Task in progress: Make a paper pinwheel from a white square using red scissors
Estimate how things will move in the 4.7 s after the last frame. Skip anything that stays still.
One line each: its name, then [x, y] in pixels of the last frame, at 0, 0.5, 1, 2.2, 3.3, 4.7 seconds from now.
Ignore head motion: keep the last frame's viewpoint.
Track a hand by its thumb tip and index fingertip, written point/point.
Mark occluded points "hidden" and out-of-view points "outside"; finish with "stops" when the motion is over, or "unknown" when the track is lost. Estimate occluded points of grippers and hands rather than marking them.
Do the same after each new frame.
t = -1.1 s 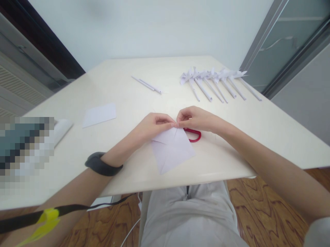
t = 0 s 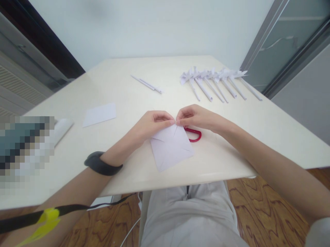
white paper square with diagonal slits: [171, 145] [173, 142] [172, 144] [174, 146] [171, 143] [181, 145]

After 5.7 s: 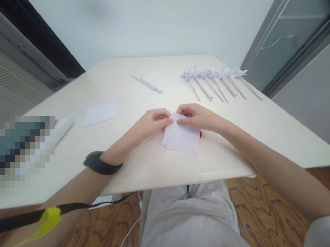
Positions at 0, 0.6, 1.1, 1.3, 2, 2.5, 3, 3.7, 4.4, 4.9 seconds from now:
white paper square with diagonal slits: [182, 133] [178, 126] [175, 129] [182, 128] [181, 135] [181, 136] [183, 137] [184, 137] [181, 139] [181, 139]
left hand: [174, 120]/[173, 124] [171, 116]/[169, 118] [171, 119]/[170, 118] [173, 125]/[173, 122] [176, 122]/[174, 123] stops

